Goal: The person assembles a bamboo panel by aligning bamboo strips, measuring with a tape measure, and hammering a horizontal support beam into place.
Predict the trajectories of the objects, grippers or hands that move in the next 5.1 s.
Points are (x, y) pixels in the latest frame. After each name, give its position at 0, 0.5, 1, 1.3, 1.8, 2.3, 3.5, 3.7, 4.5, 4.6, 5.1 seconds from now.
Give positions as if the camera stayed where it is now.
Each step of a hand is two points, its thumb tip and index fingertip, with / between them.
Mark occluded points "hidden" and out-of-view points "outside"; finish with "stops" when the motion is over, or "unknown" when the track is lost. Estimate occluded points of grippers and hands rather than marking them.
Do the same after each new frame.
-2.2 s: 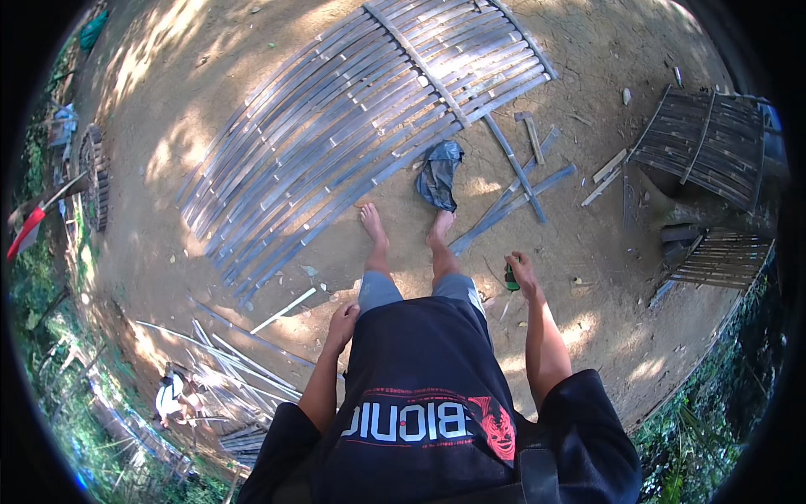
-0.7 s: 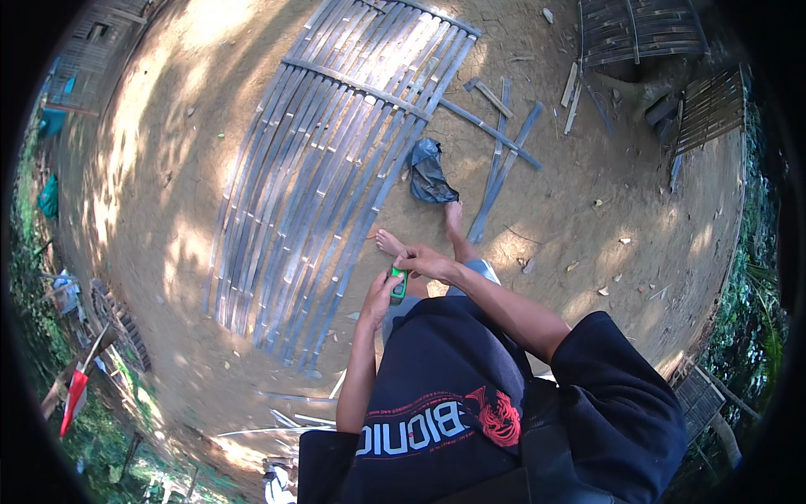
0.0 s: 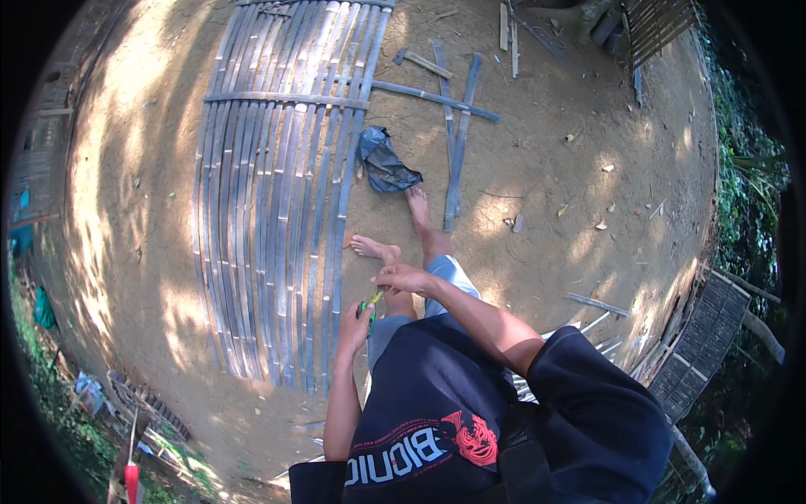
green tape measure: (366, 316) (373, 275) (365, 236) (366, 218) (374, 224) (367, 222) (367, 243) (370, 241) (375, 239) (374, 243) (375, 248)
bamboo support strip: (426, 96) (426, 96) (423, 88) (418, 97) (485, 125) (336, 143) (276, 211) stops
left hand: (370, 307)/(365, 311) (375, 264)/(376, 267) (370, 233)/(366, 235) (371, 217)/(367, 218) (378, 220)/(376, 223) (371, 220)/(368, 222) (369, 239)/(367, 241) stops
right hand: (370, 279)/(379, 288) (428, 204)/(431, 207) (453, 102)/(460, 93) (455, 116)/(462, 112) (534, 190)/(542, 192) (408, 178)/(412, 180) (323, 209)/(323, 205) (325, 207)/(326, 203) (321, 211)/(312, 199) (322, 214)/(310, 203) (320, 215)/(309, 205)

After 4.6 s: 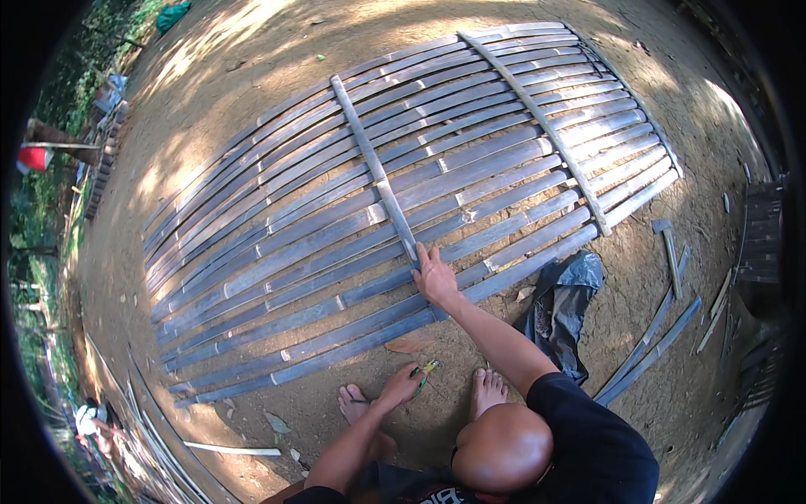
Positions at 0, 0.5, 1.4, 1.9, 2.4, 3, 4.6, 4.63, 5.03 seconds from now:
green tape measure: (419, 378) (411, 383) (418, 379) (418, 379) (416, 362) (432, 354) (445, 313) (448, 309) (448, 303)
bamboo support strip: (385, 189) (385, 185) (385, 188) (388, 191) (410, 198) stops
black plastic bag: (562, 309) (562, 309) (562, 309) (562, 309) (562, 309) (569, 321) (632, 348) stops
left hand: (426, 372)/(420, 370) (419, 372)/(413, 372) (424, 372)/(419, 369) (423, 370)/(417, 367) (425, 345)/(423, 352) (440, 342)/(430, 344) (464, 296)/(450, 306) (467, 293)/(453, 303) (473, 288)/(456, 298)
right hand: (414, 272)/(422, 243) (413, 271)/(416, 244) (414, 271)/(421, 244) (414, 269)/(421, 241) (505, 316)/(539, 278) (553, 331)/(561, 327) (544, 262)/(537, 272) (546, 259)/(539, 269) (542, 253)/(539, 262)

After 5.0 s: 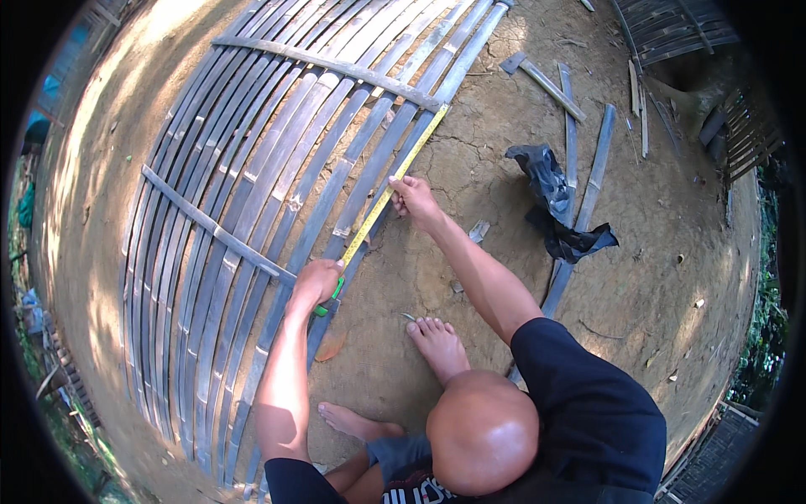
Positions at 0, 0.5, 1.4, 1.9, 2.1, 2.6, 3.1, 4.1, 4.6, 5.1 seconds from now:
green tape measure: (331, 292) (318, 342) (320, 340) (319, 342) (325, 345) (332, 352) (337, 348) (340, 348) (328, 348) (316, 363)
bamboo support strip: (214, 229) (214, 229) (214, 229) (214, 229) (214, 229) (205, 256) (206, 266) (214, 268) (243, 282) (243, 282)
left hand: (342, 263)/(338, 280) (326, 316)/(325, 327) (328, 316)/(326, 324) (327, 316)/(328, 326) (330, 320)/(330, 328) (335, 326)/(337, 325) (338, 332)/(342, 325) (339, 325)/(340, 324) (329, 327)/(330, 333) (321, 340)/(321, 350)
right hand: (387, 180)/(391, 190) (395, 178)/(403, 188) (395, 180)/(402, 190) (399, 185)/(405, 196) (359, 242)/(367, 240) (290, 287)/(291, 266) (284, 302)/(285, 285) (278, 309)/(274, 286) (343, 286)/(345, 279) (349, 283)/(352, 274)

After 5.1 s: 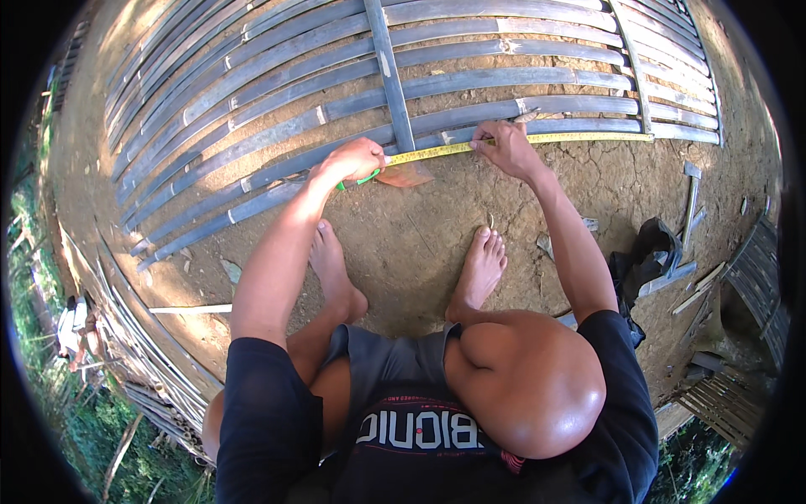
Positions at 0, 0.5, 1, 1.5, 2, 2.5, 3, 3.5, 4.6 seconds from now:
bamboo support strip: (382, 44) (382, 44) (385, 53) (392, 60) (405, 67) (389, 64) (379, 58) (372, 54) (358, 2)
right hand: (476, 146)/(481, 142) (474, 130)/(477, 128) (389, 101)/(416, 89) (393, 99)/(415, 82) (403, 92)/(426, 84) (385, 101)/(407, 87) (379, 106)/(398, 96) (375, 107)/(392, 100) (373, 112)/(393, 100)

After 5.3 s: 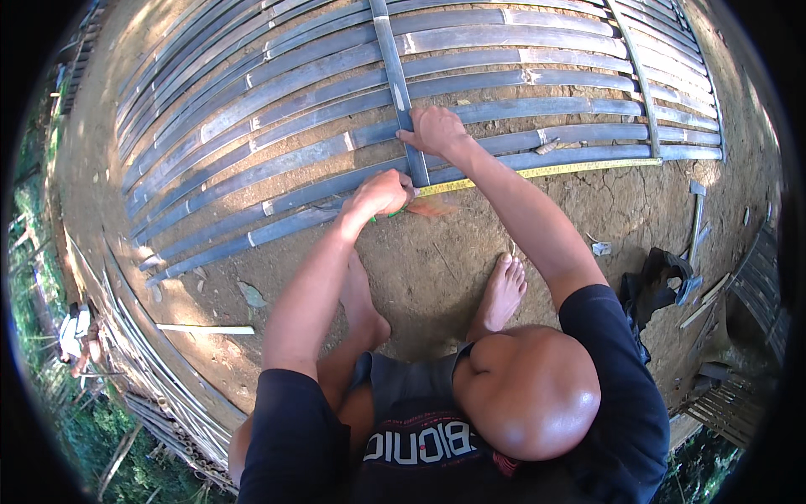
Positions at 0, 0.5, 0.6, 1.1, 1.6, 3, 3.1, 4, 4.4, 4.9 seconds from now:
bamboo support strip: (392, 60) (394, 69) (396, 70) (394, 71) (392, 72) (393, 75) (394, 75) (390, 77) (366, 39) (384, 26)
right hand: (399, 134)/(417, 119) (401, 134)/(419, 118) (401, 134)/(419, 118) (401, 134)/(419, 119) (399, 133)/(420, 119) (400, 134)/(420, 118) (400, 134)/(420, 118) (398, 135)/(419, 120) (391, 139)/(410, 130) (561, 105)/(550, 123)

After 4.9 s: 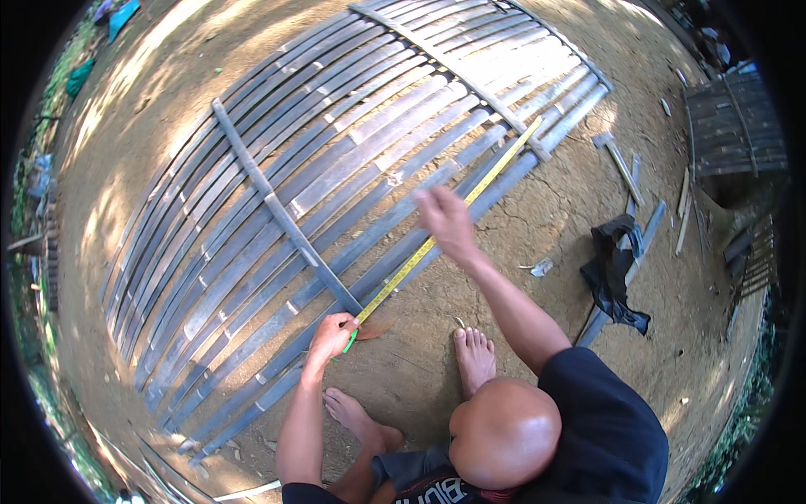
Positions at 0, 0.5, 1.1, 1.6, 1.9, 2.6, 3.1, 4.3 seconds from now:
green tape measure: (349, 339) (295, 327) outside hidden hidden hidden (121, 132) (203, 130)
left hand: (358, 322)/(356, 327) (305, 304)/(307, 314) outside unknown
right hand: (418, 196)/(421, 215) (507, 253)/(506, 268) (500, 459)/(514, 442) outside outside (156, 33)/(158, 63) (248, 28)/(241, 42) (294, 50)/(291, 62)

